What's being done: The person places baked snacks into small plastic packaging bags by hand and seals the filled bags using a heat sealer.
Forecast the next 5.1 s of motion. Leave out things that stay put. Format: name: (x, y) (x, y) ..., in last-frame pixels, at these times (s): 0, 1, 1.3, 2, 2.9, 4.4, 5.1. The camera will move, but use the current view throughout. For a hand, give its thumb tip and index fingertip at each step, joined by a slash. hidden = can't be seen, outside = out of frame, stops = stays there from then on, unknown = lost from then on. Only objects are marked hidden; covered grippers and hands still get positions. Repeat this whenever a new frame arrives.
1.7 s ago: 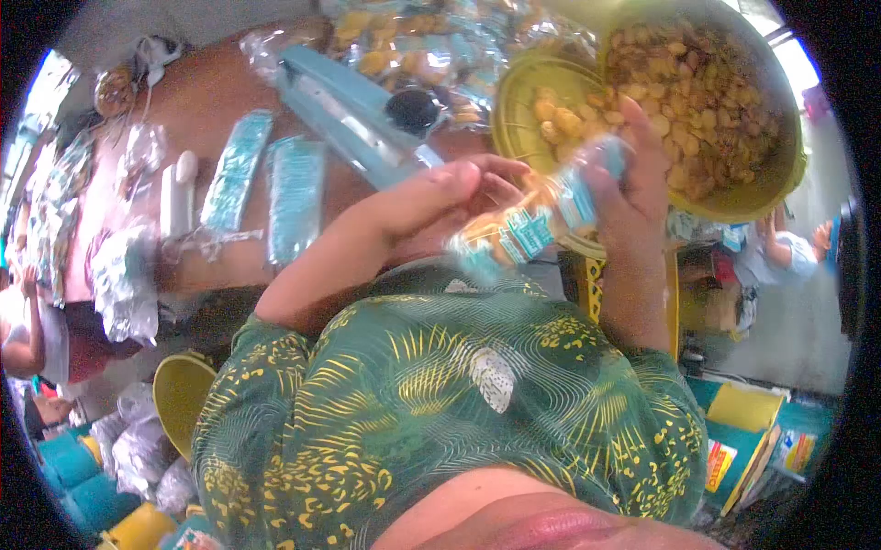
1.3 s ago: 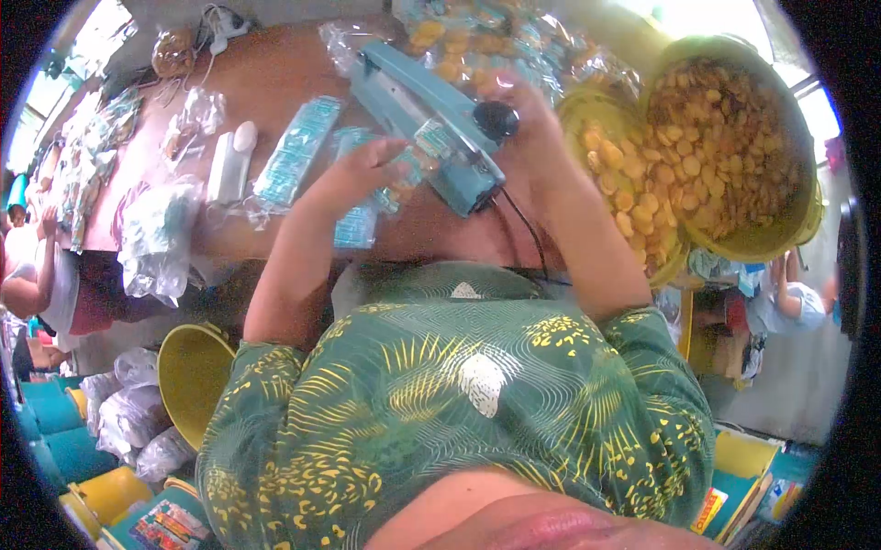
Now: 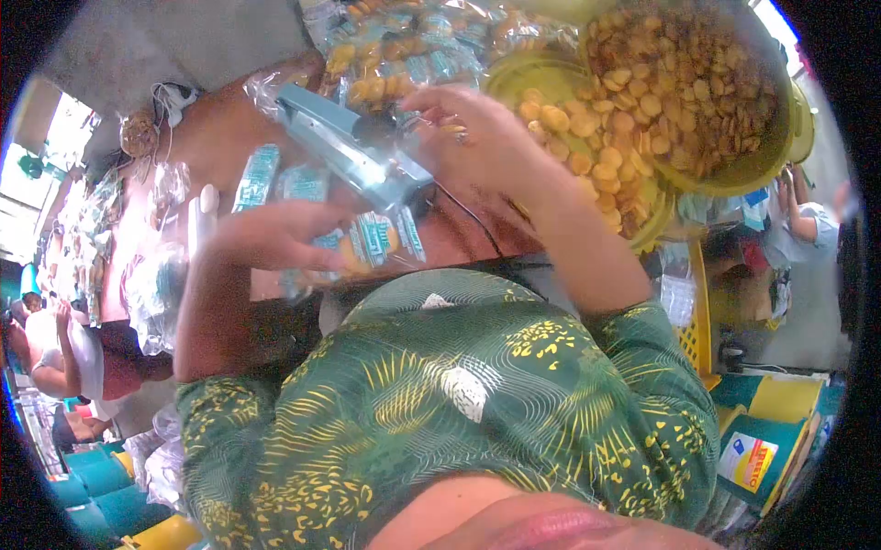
clear snack bag with teal print: hidden (261, 161) (235, 131) (499, 191) (535, 214) (523, 199) (516, 196)
handful of round baked snacks: hidden (556, 133) (559, 142) (559, 157) (566, 188) hidden hidden
left hand: (342, 254)/(359, 209) (271, 172)/(262, 173) (217, 109)/(205, 113) (501, 171)/(501, 166) (531, 216)/(537, 179) (536, 222)/(537, 187) (534, 217)/(535, 189)
right hand: (424, 133)/(413, 107) (568, 125)/(555, 119) (558, 144)/(561, 125) (566, 159)/(575, 141) (572, 173)/(577, 169) (546, 120)/(551, 102) (536, 114)/(542, 103)

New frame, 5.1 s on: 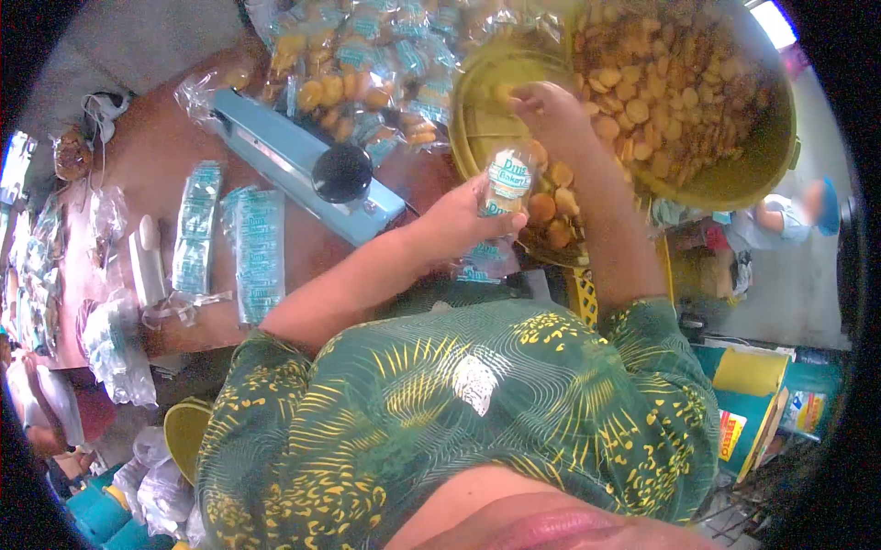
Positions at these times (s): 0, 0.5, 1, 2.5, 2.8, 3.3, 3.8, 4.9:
clear snack bag with teal print: (501, 202) (500, 206) (503, 201) (397, 237) (313, 195) (293, 188) (287, 189) hidden
blue heat sealer with black knob: (311, 165) (311, 165) (311, 165) (311, 165) (311, 165) (290, 148) (310, 147) (312, 145)
handful of round baked snacks: (509, 96) (523, 139) hidden hidden hidden hidden hidden hidden
left hand: (523, 223)/(520, 193) (523, 229)/(520, 191) (522, 226)/(520, 186) (353, 204)/(394, 183) (309, 196)/(304, 170) (289, 188)/(288, 163) (287, 185)/(287, 163) (238, 198)/(225, 202)
right hand: (513, 110)/(518, 99) (524, 140)/(516, 126) (550, 103)/(559, 97) (418, 163)/(426, 88) (350, 130)/(347, 82) (369, 115)/(347, 84) (366, 124)/(341, 108) (527, 93)/(526, 74)

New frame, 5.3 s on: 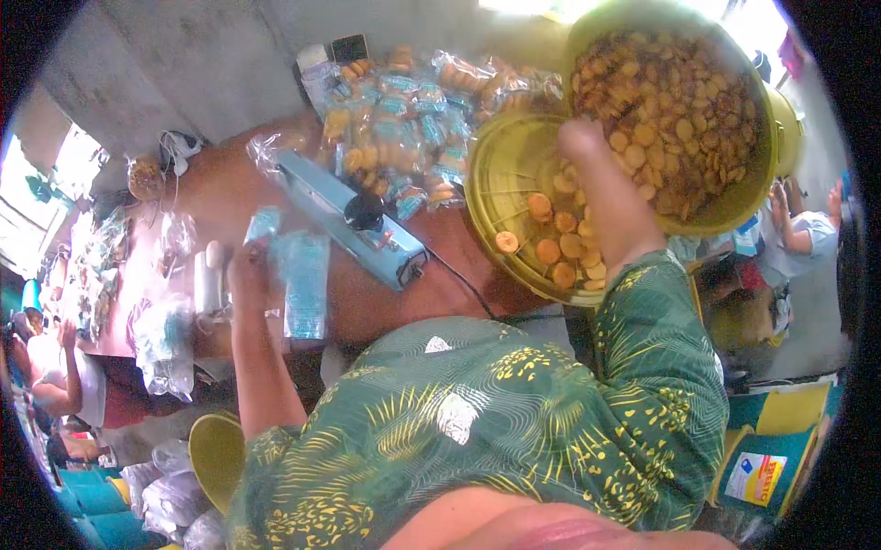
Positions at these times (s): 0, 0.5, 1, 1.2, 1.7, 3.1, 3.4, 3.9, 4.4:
clear snack bag with teal print: (262, 231) (480, 276) (516, 254) (516, 252) (520, 262) (493, 261) (493, 267) (503, 257) (503, 264)
handful of round baked snacks: hidden (535, 209) (550, 232) (548, 234) (542, 241) hidden hidden hidden hidden
left hand: (266, 248)/(261, 243) (458, 259)/(455, 240) (496, 252)/(500, 249) (497, 251)/(502, 241) (499, 264)/(505, 241) (507, 268)/(507, 228) (509, 275)/(512, 237) (506, 281)/(517, 248) (508, 284)/(515, 252)
right hand: (568, 142)/(570, 138) (533, 209)/(535, 181) (547, 235)/(552, 217) (541, 234)/(550, 227) (550, 229)/(548, 225) (496, 243)/(509, 230) (498, 240)/(509, 229) (551, 211)/(563, 199) (515, 235)/(522, 227)

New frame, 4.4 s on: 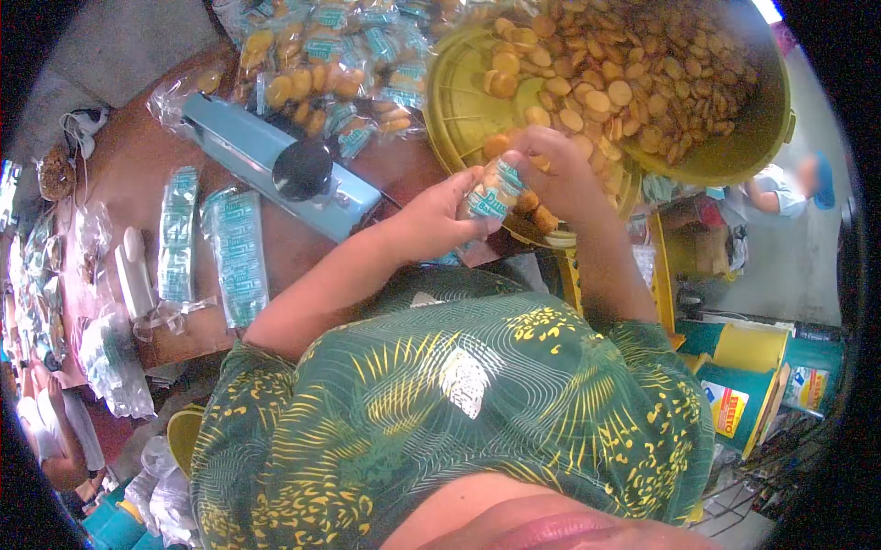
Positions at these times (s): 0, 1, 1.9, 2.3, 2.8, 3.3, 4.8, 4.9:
clear snack bag with teal print: (489, 201) (489, 199) (485, 193) (477, 195) (471, 205) (480, 320) (261, 204) (266, 207)
left hand: (498, 226)/(498, 185) (501, 228)/(498, 184) (498, 222)/(493, 183) (497, 222)/(492, 180) (497, 219)/(492, 176) (310, 221)/(402, 194) (242, 179)/(250, 169) (260, 190)/(261, 177)
right hand: (506, 167)/(512, 157) (507, 168)/(505, 155) (535, 141)/(533, 126) (499, 160)/(498, 142) (497, 175)/(497, 152) (469, 230)/(483, 100) (317, 150)/(287, 128) (319, 148)/(291, 128)

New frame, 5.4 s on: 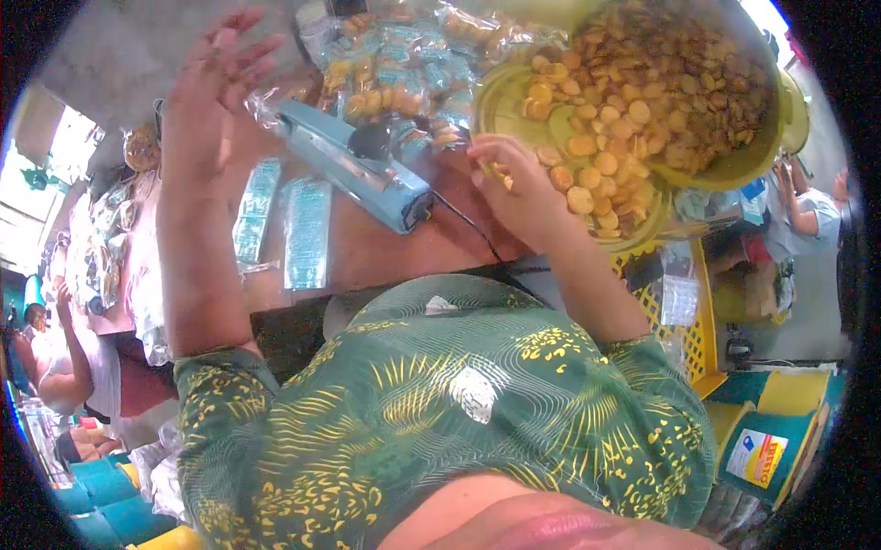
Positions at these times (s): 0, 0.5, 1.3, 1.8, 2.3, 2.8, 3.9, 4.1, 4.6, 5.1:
clear snack bag with teal print: hidden hidden hidden (330, 174) (523, 205) (517, 204) (526, 184) (528, 193) (530, 207) (519, 210)
handful of round baked snacks: hidden hidden hidden hidden hidden hidden (582, 134) (572, 170) (546, 178) hidden
left hand: (243, 52)/(265, 35) (300, 203)/(285, 198) (289, 201)/(282, 205) (296, 162)/(291, 155) (516, 186)/(512, 183) (514, 189)/(515, 182) (512, 183)/(517, 170) (516, 188)/(522, 173) (522, 209)/(529, 186) (532, 221)/(539, 192)
right hand: (479, 175)/(478, 153) (538, 98)/(539, 78) (536, 72)/(538, 70) (547, 151)/(550, 129) (567, 153)/(572, 152) (550, 120)/(557, 107) (579, 153)/(582, 126) (590, 178)/(579, 152) (554, 178)/(551, 169) (543, 153)/(547, 141)

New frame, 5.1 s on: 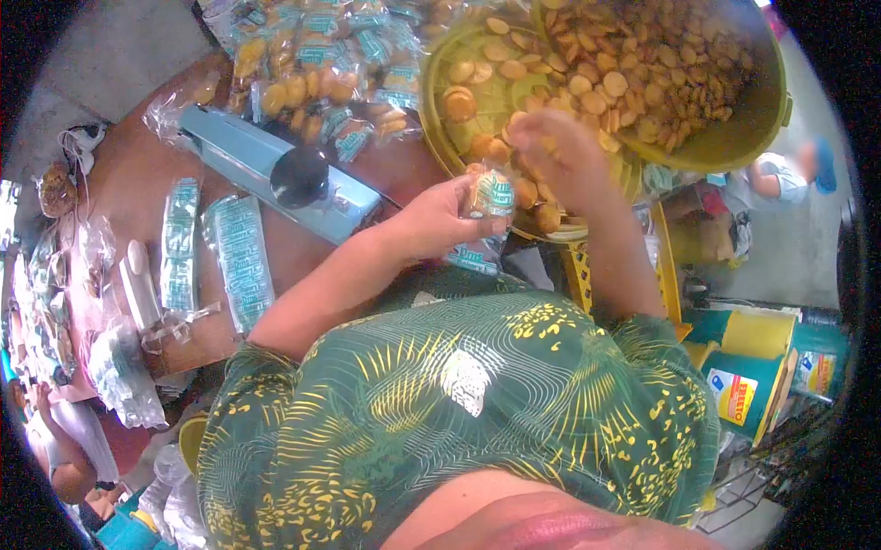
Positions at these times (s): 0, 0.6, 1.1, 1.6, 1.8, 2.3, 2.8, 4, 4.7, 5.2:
clear snack bag with teal print: (486, 210) (483, 204) (490, 210) (476, 202) (476, 211) (478, 202) (478, 201) (471, 191) (402, 218) (279, 196)
handful of round baked snacks: hidden (519, 135) (515, 174) hidden hidden hidden hidden hidden hidden hidden
left hand: (505, 226)/(506, 184) (497, 217)/(501, 171) (499, 231)/(495, 180) (500, 219)/(493, 175) (502, 220)/(498, 186) (500, 217)/(495, 188) (499, 221)/(496, 179) (501, 212)/(492, 173) (341, 215)/(409, 191) (259, 219)/(263, 202)
right hand: (517, 144)/(519, 128) (526, 128)/(525, 111) (518, 177)/(520, 162) (493, 173)/(502, 164) (487, 177)/(492, 165) (516, 136)/(524, 129) (489, 166)/(494, 154) (487, 156)/(496, 135) (430, 151)/(436, 83) (337, 66)/(316, 33)

